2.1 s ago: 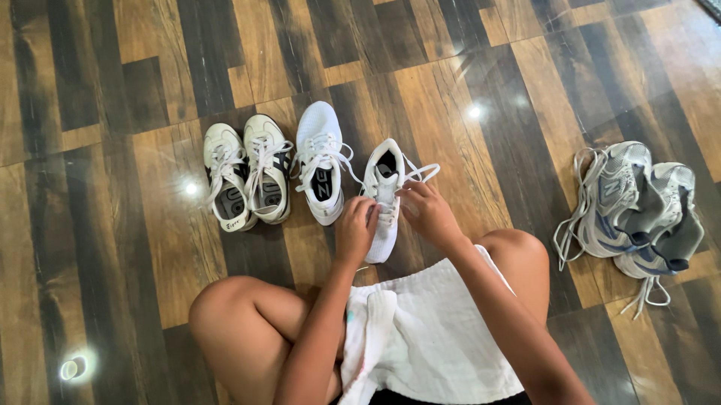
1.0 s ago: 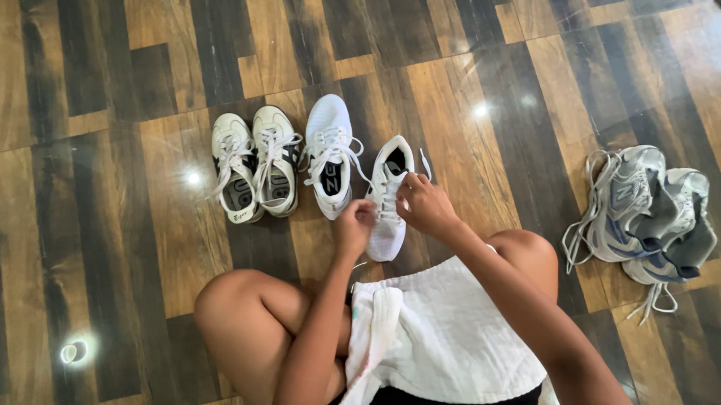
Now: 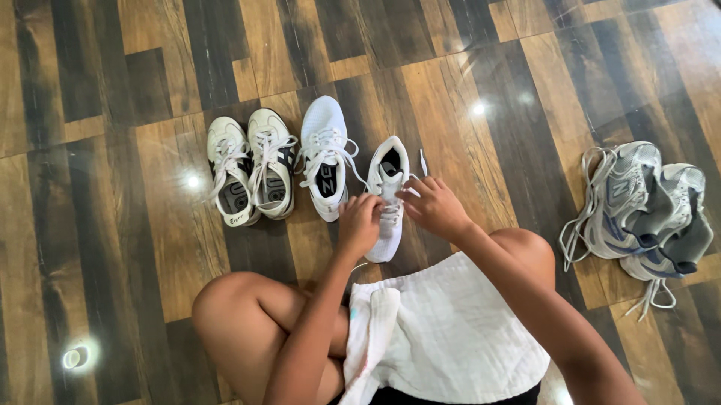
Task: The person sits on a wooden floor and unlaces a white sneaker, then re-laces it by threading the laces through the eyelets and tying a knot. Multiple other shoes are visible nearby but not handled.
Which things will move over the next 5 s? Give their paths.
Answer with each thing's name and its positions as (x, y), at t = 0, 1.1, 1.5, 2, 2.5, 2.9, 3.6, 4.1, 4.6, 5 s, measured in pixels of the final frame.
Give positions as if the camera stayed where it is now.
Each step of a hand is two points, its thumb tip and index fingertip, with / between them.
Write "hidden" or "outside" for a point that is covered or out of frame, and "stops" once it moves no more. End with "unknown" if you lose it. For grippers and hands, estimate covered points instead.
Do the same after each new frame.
white shoelace: (391, 205) (398, 205) (399, 204) (404, 208) (407, 203) (405, 201) (401, 212) (391, 208) (395, 199) (404, 203)
left hand: (381, 209)/(382, 206) (393, 214)/(395, 208) (395, 213)/(391, 211) (400, 209)/(397, 207) (400, 209)/(394, 208) (382, 211)/(379, 201) (386, 212)/(387, 208) (361, 197)/(359, 191) (390, 213)/(388, 198) (395, 211)/(398, 204)
right hand: (407, 208)/(400, 196) (409, 213)/(405, 203) (416, 214)/(405, 200) (413, 204)/(409, 197) (411, 190)/(408, 185) (416, 173)/(416, 171) (418, 197)/(420, 188) (404, 207)/(401, 196) (399, 206)/(400, 201) (420, 208)/(405, 195)

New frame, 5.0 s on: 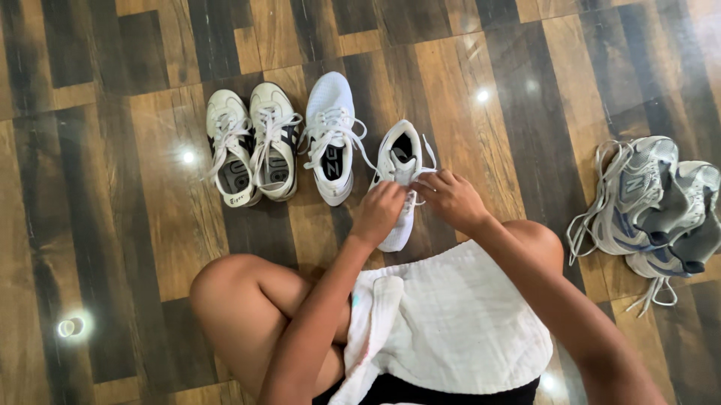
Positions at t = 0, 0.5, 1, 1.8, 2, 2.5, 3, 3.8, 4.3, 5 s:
white mesh sneaker: (398, 185) (396, 188) (396, 189) (396, 189) (398, 189) (399, 190) (399, 190) (405, 187) (410, 187) (414, 190)
white shoelace: (411, 194) (407, 195) (408, 197) (395, 196) (397, 198) (407, 202) (406, 200) (394, 179) (430, 195) (430, 201)
left hand: (402, 201)/(405, 193) (397, 204)/(399, 198) (397, 205)/(402, 199) (383, 190)/(386, 194) (388, 193)/(385, 180) (405, 198)/(397, 194) (397, 203)/(399, 196) (414, 201)/(410, 202) (421, 200)/(423, 201) (431, 202)/(426, 201)
right hand: (428, 198)/(413, 185) (413, 200)/(413, 188) (420, 196)/(412, 185) (404, 203)/(404, 198) (410, 199)/(408, 196) (413, 195)/(414, 190) (421, 196)/(417, 191) (421, 200)/(423, 197) (440, 193)/(437, 184) (442, 202)/(445, 202)

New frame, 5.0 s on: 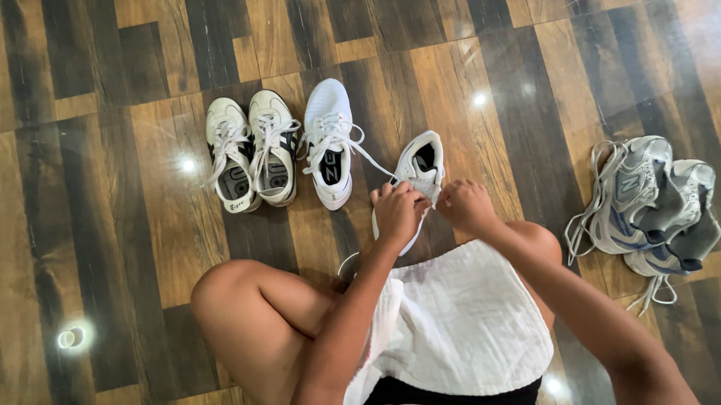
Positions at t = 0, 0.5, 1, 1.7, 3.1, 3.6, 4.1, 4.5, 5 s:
white shoelace: (430, 201) (438, 190) (435, 185) (439, 178) (439, 182) (445, 182) (437, 163) (438, 159) (424, 144)
left hand: (431, 202)/(426, 202) (432, 198)/(429, 197) (424, 205)/(421, 197) (413, 195)/(412, 180) (411, 190)/(402, 167) (380, 122)/(382, 108) (428, 191)/(424, 199) (414, 201)/(412, 203) (407, 174)/(407, 170)
right hand: (441, 202)/(445, 202) (448, 187)/(452, 178) (462, 156)/(462, 158) (484, 146)/(476, 148) (430, 193)/(436, 177) (525, 120)/(501, 107) (481, 110)/(465, 100) (502, 84)/(495, 74) (495, 50)/(492, 27)

